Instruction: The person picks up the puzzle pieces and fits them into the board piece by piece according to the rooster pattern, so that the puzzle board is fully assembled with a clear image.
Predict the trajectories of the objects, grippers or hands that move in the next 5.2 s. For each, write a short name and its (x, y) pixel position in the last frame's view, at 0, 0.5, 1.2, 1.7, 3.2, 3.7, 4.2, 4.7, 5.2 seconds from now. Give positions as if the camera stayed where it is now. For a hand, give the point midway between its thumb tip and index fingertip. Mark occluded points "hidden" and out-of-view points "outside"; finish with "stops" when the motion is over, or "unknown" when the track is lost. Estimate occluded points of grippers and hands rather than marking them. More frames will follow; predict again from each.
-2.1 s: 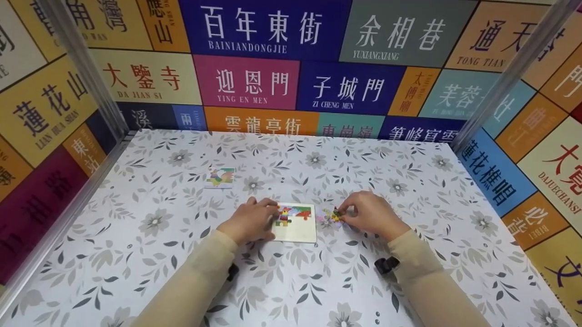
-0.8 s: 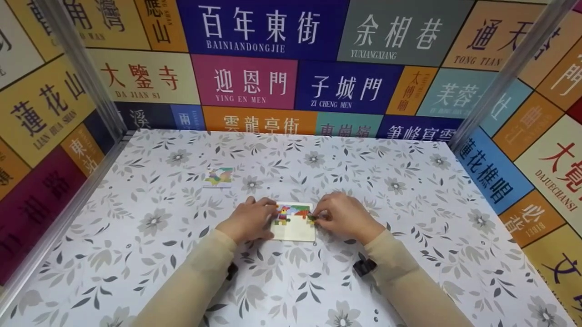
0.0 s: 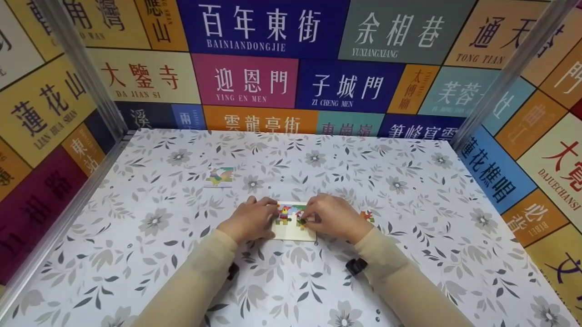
right hand: (310, 217) (303, 218) (301, 217) (301, 218) (338, 214) (353, 213) (363, 212) (370, 213) (373, 213)

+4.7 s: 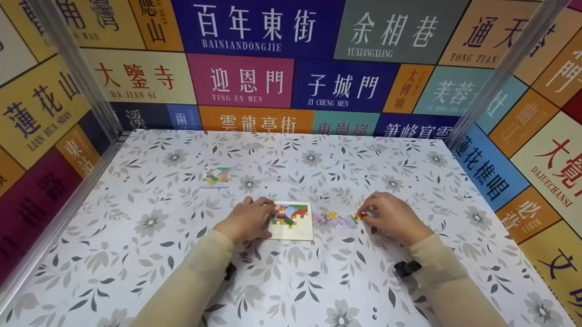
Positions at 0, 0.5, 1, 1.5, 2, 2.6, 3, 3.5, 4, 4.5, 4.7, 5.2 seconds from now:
orange rooster-tail puzzle piece: (361, 215) (360, 215) (360, 215) (360, 214) (350, 214) (335, 214) (328, 215) (318, 218) (307, 219) (300, 219) stops
right hand: (366, 212) (369, 212) (369, 212) (370, 212) (360, 213) (347, 214) (338, 215) (327, 217) (317, 219) (310, 219) stops

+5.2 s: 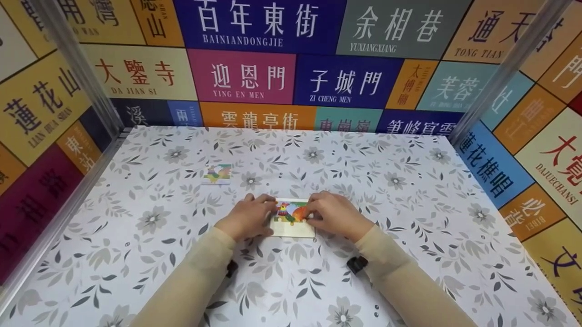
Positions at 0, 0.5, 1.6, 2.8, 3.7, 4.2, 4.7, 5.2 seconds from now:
pink and lilac corner puzzle piece: hidden hidden (320, 214) (310, 212) (302, 214) (297, 217) (287, 222) (280, 225)
right hand: (311, 216) (320, 212) (328, 210) (320, 212) (311, 217) (306, 218) (296, 223) (289, 225)

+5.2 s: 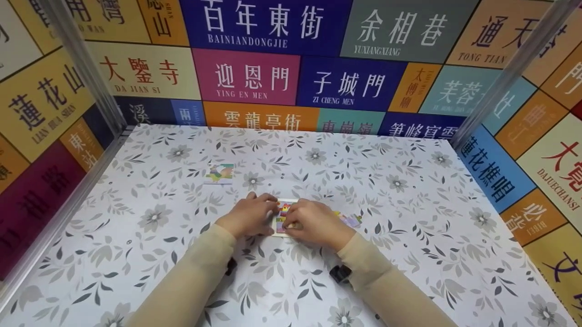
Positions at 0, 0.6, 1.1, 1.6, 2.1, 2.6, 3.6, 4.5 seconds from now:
right hand: (291, 225) (289, 226) (289, 226) (290, 225) (289, 225) (301, 219) (325, 219) (331, 218)

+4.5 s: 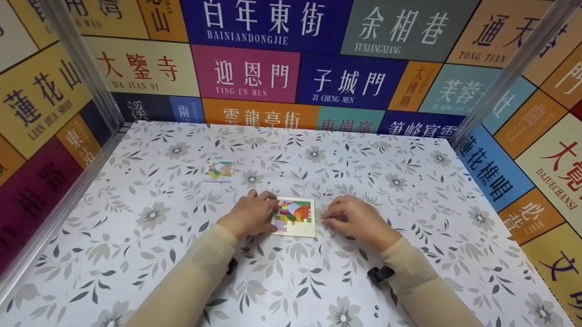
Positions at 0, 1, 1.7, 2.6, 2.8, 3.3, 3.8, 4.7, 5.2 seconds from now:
yellow and lilac puzzle piece: hidden (336, 213) (337, 212) (337, 211) (336, 211) (331, 214) (329, 216) (323, 216) (324, 216)
right hand: (331, 217) (342, 214) (342, 213) (345, 211) (344, 211) (341, 213) (338, 215) (333, 216) (333, 217)

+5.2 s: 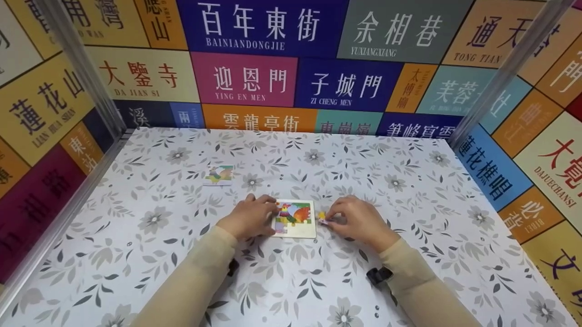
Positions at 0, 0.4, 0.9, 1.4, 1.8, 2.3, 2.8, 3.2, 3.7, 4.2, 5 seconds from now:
yellow and lilac puzzle piece: (323, 218) (318, 220) (309, 222) (304, 222) (300, 222) (299, 222) (297, 225) stops
right hand: (332, 218) (328, 220) (319, 221) (314, 221) (310, 221) (309, 221) (307, 223) (306, 227) (303, 229) (301, 228) (306, 225)

